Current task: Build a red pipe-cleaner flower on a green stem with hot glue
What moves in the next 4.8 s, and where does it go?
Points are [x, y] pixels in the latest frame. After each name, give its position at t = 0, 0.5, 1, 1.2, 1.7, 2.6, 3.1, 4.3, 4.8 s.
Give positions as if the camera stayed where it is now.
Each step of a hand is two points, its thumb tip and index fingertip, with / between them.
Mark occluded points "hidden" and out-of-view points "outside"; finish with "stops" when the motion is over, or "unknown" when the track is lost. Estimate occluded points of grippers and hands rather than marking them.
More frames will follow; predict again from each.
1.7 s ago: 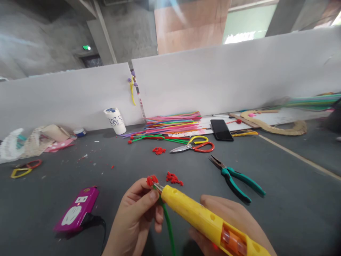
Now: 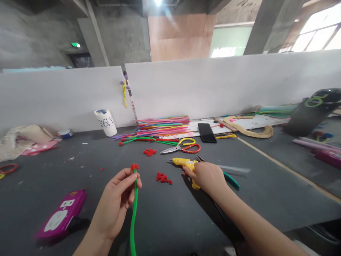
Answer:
red pipe-cleaner flower with green stem: [135, 169] [142, 173] [146, 174] [146, 174] [153, 174] [162, 184] [162, 185] [163, 189] [167, 202]
left hand: [139, 172]/[137, 177] [146, 176]/[145, 183] [149, 177]/[148, 184] [150, 177]/[149, 184] [158, 177]/[159, 179] [164, 189]/[163, 192] [165, 192]/[163, 194] [166, 194]/[166, 192] [164, 204]/[171, 209]
right hand: [186, 168]/[189, 166] [167, 181]/[167, 174] [162, 174]/[163, 167] [163, 170]/[163, 165] [161, 169]/[161, 170] [169, 183]/[171, 189] [168, 191]/[166, 192] [171, 196]/[166, 196] [183, 191]/[166, 181]

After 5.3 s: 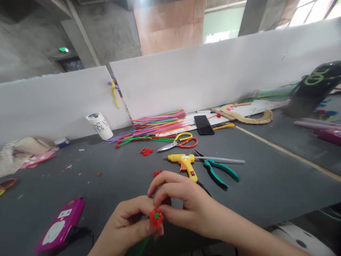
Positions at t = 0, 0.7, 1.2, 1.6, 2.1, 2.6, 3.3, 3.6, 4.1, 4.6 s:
red pipe-cleaner flower with green stem: [156, 217] [146, 203] [141, 206] [154, 218] [150, 210] [152, 207] [153, 210] [151, 199] [152, 200] [153, 202]
left hand: [157, 220]/[158, 233] [146, 208]/[147, 213] [134, 202]/[144, 208] [140, 213]/[152, 221] [137, 216]/[150, 208] [145, 214]/[159, 215] [150, 211]/[155, 217] [152, 202]/[152, 210] [152, 203]/[153, 212] [156, 207]/[157, 213]
right hand: [159, 209]/[157, 219] [164, 210]/[137, 195] [153, 198]/[148, 211] [157, 191]/[151, 196] [163, 214]/[154, 212] [163, 214]/[155, 217] [167, 211]/[163, 208] [166, 204]/[158, 207] [162, 204]/[156, 206] [163, 205]/[156, 208]

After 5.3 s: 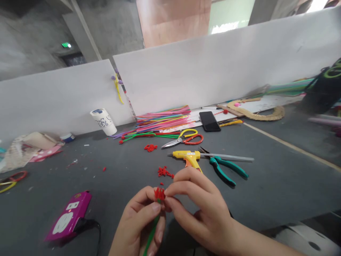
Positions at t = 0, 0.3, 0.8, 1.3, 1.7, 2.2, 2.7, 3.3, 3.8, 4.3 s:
red pipe-cleaner flower with green stem: [159, 196] [149, 186] [141, 183] [139, 182] [138, 181] [138, 182] stops
yellow hot glue gun: [189, 156] [189, 157] [180, 151] [197, 166] [195, 204] [194, 205] [193, 218] [185, 222] stops
left hand: [162, 199]/[165, 207] [153, 192]/[148, 194] [146, 189]/[147, 194] [141, 187]/[140, 197] [141, 186]/[141, 194] [140, 188]/[141, 196] [140, 190]/[143, 190] [142, 191]/[139, 198] [140, 193]/[142, 186] [141, 192]/[141, 187]
right hand: [174, 194]/[168, 198] [185, 166]/[198, 177] [185, 158]/[186, 159] [185, 189]/[184, 189] [179, 215]/[189, 227] [178, 216]/[191, 230] [176, 216]/[192, 234] [173, 222]/[196, 238] stops

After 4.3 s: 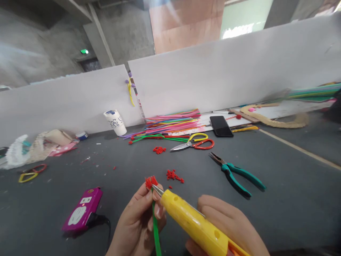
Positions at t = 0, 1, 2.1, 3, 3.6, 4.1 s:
red pipe-cleaner flower with green stem: [151, 184] [151, 184] [148, 173] [158, 178] [174, 190] [177, 193]
yellow hot glue gun: [202, 229] [203, 229] [197, 162] [201, 163] stops
left hand: [155, 193]/[155, 188] [156, 193]/[156, 187] [151, 177]/[152, 183] [162, 184]/[163, 191] [176, 195]/[177, 199] [179, 201]/[180, 208]
right hand: [186, 229]/[210, 246] [185, 227]/[211, 246] [196, 166]/[199, 163] [173, 185]/[171, 185] [185, 197]/[189, 199] [180, 188]/[181, 196]

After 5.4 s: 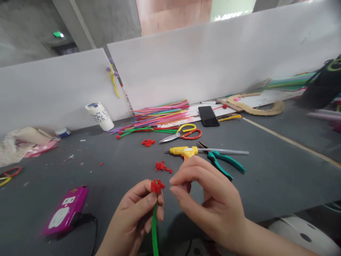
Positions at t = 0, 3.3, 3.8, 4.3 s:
red pipe-cleaner flower with green stem: [157, 188] [145, 172] [149, 175] [142, 161]
right hand: [173, 185]/[170, 190] [152, 179]/[146, 188] [157, 182]/[153, 185] [148, 182]/[152, 186]

